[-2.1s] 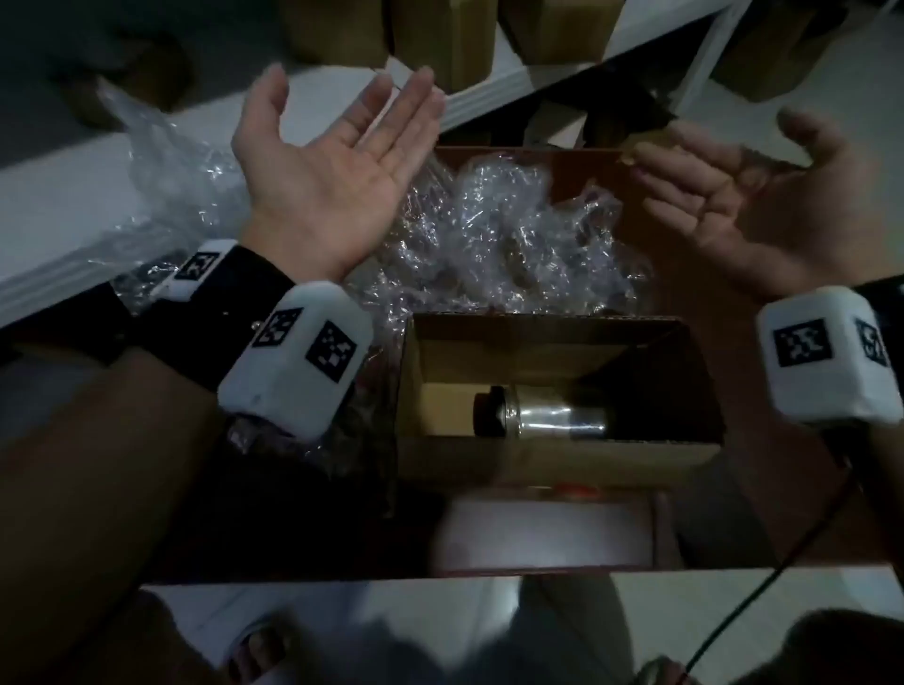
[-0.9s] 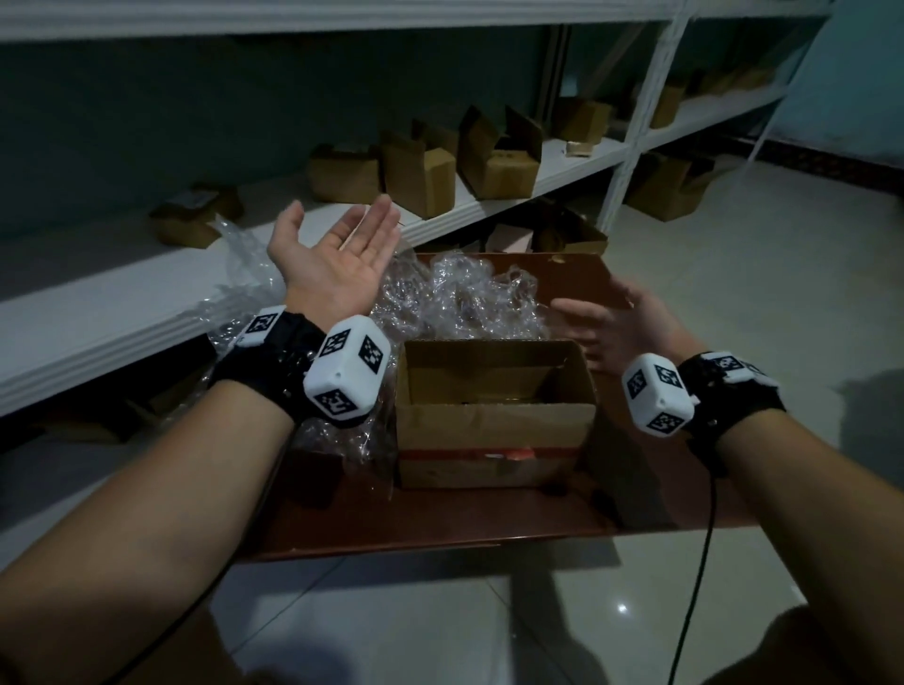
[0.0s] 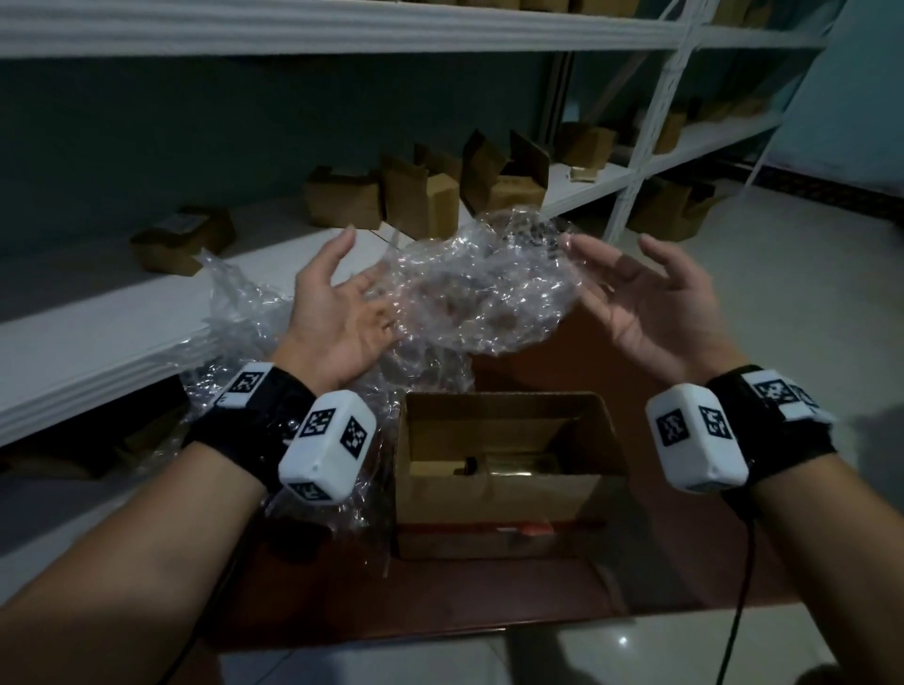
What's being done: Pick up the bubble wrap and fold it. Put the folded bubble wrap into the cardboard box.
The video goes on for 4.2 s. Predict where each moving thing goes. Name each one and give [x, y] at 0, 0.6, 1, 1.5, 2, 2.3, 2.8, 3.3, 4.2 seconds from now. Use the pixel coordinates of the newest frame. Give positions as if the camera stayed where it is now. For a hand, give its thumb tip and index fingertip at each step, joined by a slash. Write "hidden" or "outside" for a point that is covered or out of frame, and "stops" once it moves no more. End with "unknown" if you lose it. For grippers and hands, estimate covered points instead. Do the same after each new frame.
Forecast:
clear bubble wrap sheet: [477, 285] [463, 314] [464, 268] [461, 284] [502, 297] [498, 315] [468, 338] [469, 387] [476, 421]
left hand: [364, 237]/[410, 261] [423, 305]/[438, 268] [405, 285]/[435, 271] [424, 311]/[454, 307] [344, 248]/[404, 289] [392, 245]/[421, 268] [282, 163]/[356, 198] [476, 292]/[483, 318] [494, 391]/[499, 411]
right hand: [635, 241]/[574, 245] [568, 273]/[521, 276] [563, 288]/[546, 271] [555, 303]/[546, 284] [599, 279]/[597, 286] [597, 279]/[572, 290] [575, 326]/[579, 295] [555, 374]/[553, 374] [543, 424]/[538, 422]

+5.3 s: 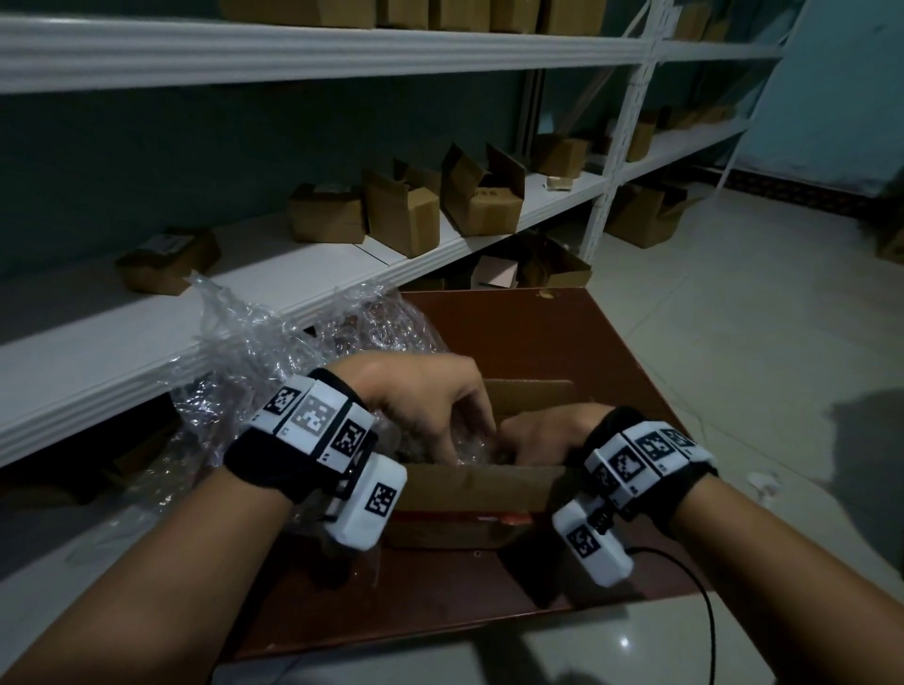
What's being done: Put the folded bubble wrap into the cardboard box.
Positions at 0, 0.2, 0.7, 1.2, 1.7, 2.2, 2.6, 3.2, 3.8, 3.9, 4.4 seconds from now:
clear bubble wrap sheet: [466, 446] [437, 434] [464, 432] [471, 442] [479, 443] [465, 439] [473, 442] [471, 437] [464, 427] [464, 427] [472, 434]
left hand: [452, 470]/[495, 431] [454, 430]/[466, 392] [457, 448]/[445, 435] [441, 452]/[446, 453] [441, 443]/[462, 453] [434, 468]/[451, 444] [440, 456]/[469, 441] [439, 467]/[454, 461] [424, 413]/[441, 416] [416, 407]/[437, 413] [437, 455]/[439, 437]
right hand: [504, 492]/[494, 475] [504, 491]/[494, 474] [507, 471]/[492, 462] [510, 440]/[476, 441] [500, 435]/[487, 442] [494, 442]/[491, 442] [517, 444]/[488, 451] [516, 446]/[496, 443] [503, 431]/[504, 429] [497, 423]/[501, 433] [518, 440]/[522, 438]

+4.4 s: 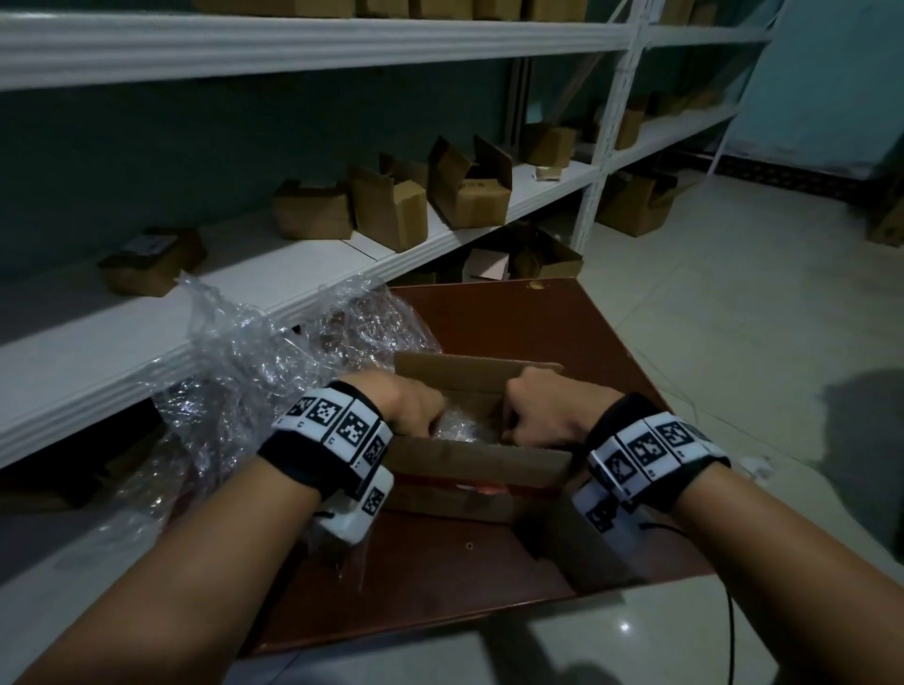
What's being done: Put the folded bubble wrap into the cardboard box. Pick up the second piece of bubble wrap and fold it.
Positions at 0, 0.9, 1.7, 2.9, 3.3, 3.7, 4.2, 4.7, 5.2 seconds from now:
clear bubble wrap sheet: [460, 427] [441, 417] [472, 431] [425, 406] [425, 406] [425, 406] [425, 406] hidden hidden
clear bubble wrap sheet: [254, 370] [254, 370] [254, 370] [268, 432] [270, 371] [323, 190] [441, 196] [456, 266] [485, 238]
left hand: [426, 449]/[429, 431] [466, 397]/[465, 382] [422, 433]/[458, 432] [236, 326]/[219, 312] [163, 244]/[136, 231] [212, 210]/[198, 212] [358, 282]/[365, 277] [382, 209]/[417, 268] [404, 298]/[400, 275]
right hand: [507, 432]/[511, 429] [498, 436]/[498, 434] [504, 434]/[498, 424] [457, 389]/[456, 393] [459, 370]/[459, 384] [459, 358]/[450, 337] [469, 334]/[463, 303] [490, 305]/[493, 304] [515, 313]/[529, 296]

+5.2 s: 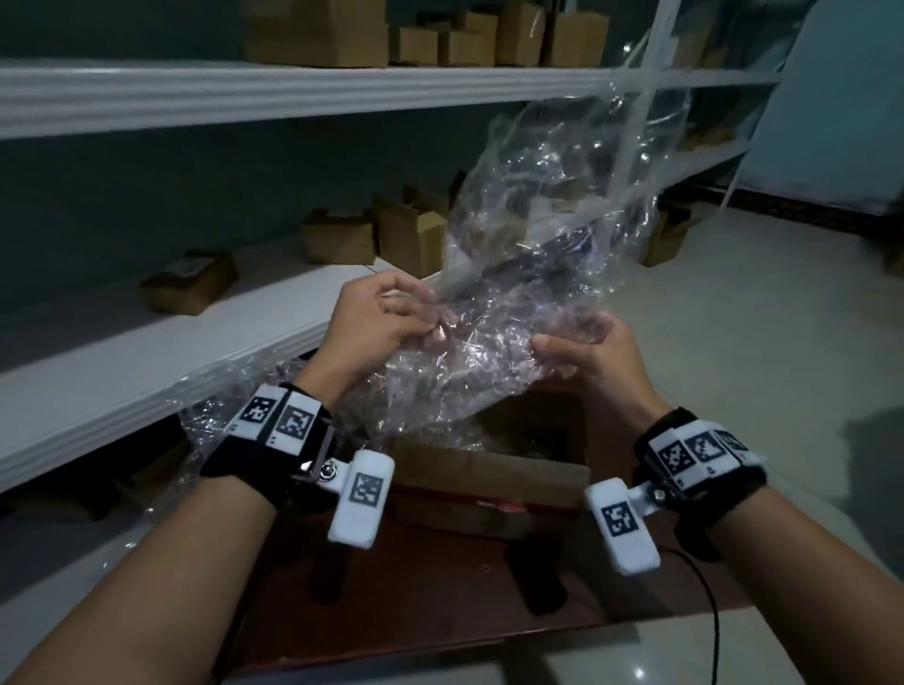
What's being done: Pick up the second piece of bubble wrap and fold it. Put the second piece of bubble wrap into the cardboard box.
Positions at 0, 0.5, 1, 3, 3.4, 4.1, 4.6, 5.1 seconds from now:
clear bubble wrap sheet: [520, 275] [505, 290] [510, 351] [506, 419] hidden hidden [494, 446] [486, 441]
left hand: [431, 323]/[428, 302] [444, 331]/[431, 312] [467, 416]/[473, 382] [455, 475]/[443, 492] unknown
right hand: [536, 340]/[549, 325] [544, 321]/[535, 324] [516, 441]/[499, 405] [522, 454]/[514, 463] unknown

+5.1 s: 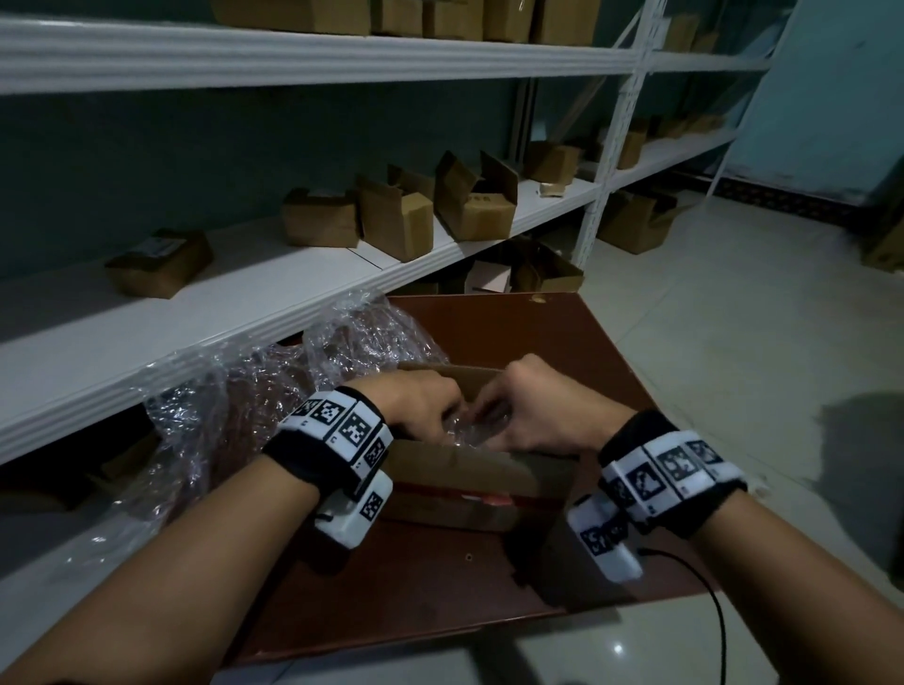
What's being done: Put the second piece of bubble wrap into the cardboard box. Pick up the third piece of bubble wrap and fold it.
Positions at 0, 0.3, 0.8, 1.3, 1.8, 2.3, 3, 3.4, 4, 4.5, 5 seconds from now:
clear bubble wrap sheet: [470, 428] [465, 437] [468, 435] [465, 436] [462, 438] [461, 436] [462, 437] [461, 446] [460, 442] [436, 432] [436, 432]
clear bubble wrap sheet: [212, 412] [212, 412] [212, 412] [212, 412] [212, 412] [212, 412] [212, 412] [212, 412] [212, 412] [212, 412] [230, 422]
left hand: [456, 445]/[451, 428] [454, 441]/[447, 426] [458, 445]/[460, 422] [445, 448]/[452, 425] [448, 452]/[455, 434] [441, 439]/[455, 424] [461, 452]/[455, 439] [432, 442]/[455, 431] [437, 446]/[456, 430] [311, 268]/[309, 285] [270, 382]/[199, 342]
right hand: [473, 448]/[463, 419] [475, 452]/[462, 441] [484, 448]/[463, 434] [498, 453]/[470, 431] [486, 462]/[470, 435] [478, 446]/[471, 437] [478, 458]/[464, 430] [498, 462]/[467, 438] [492, 463]/[460, 436] [472, 438]/[463, 423] [471, 412]/[470, 413]

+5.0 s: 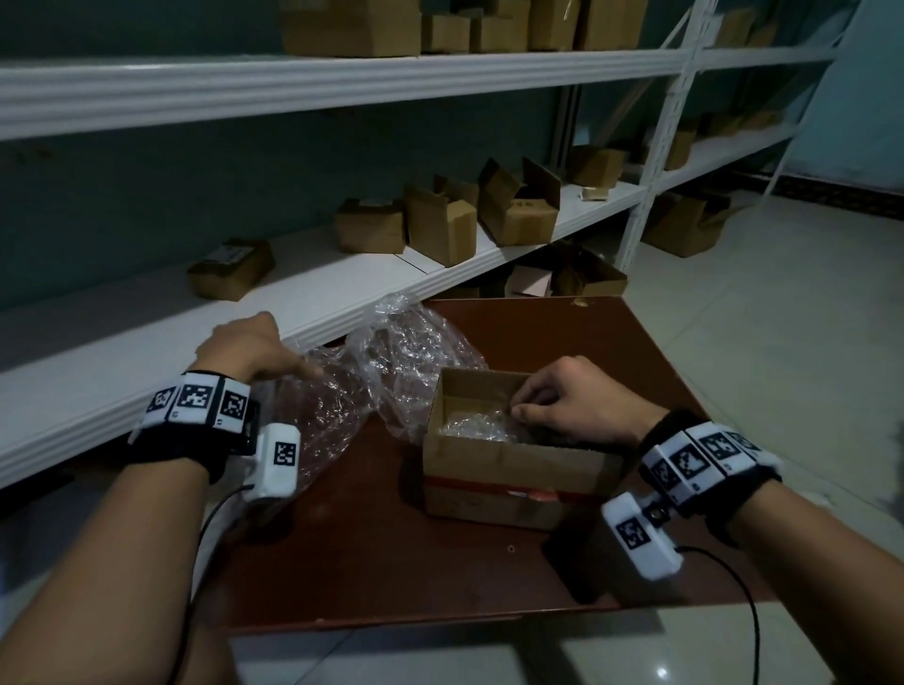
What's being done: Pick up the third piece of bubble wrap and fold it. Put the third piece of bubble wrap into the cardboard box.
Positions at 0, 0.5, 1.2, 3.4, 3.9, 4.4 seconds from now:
clear bubble wrap sheet: [297, 410] [302, 383] [343, 273] [529, 420] [528, 421] [509, 429]
left hand: [328, 377]/[266, 340] [271, 344]/[263, 334] [280, 257]/[266, 237] [486, 413]/[468, 422] [504, 406]/[482, 423] [434, 383]/[427, 381]
right hand: [514, 408]/[513, 410] [518, 404]/[513, 404] [521, 385]/[516, 387] [529, 368]/[544, 408] [522, 356]/[498, 368] [519, 412]/[533, 421]

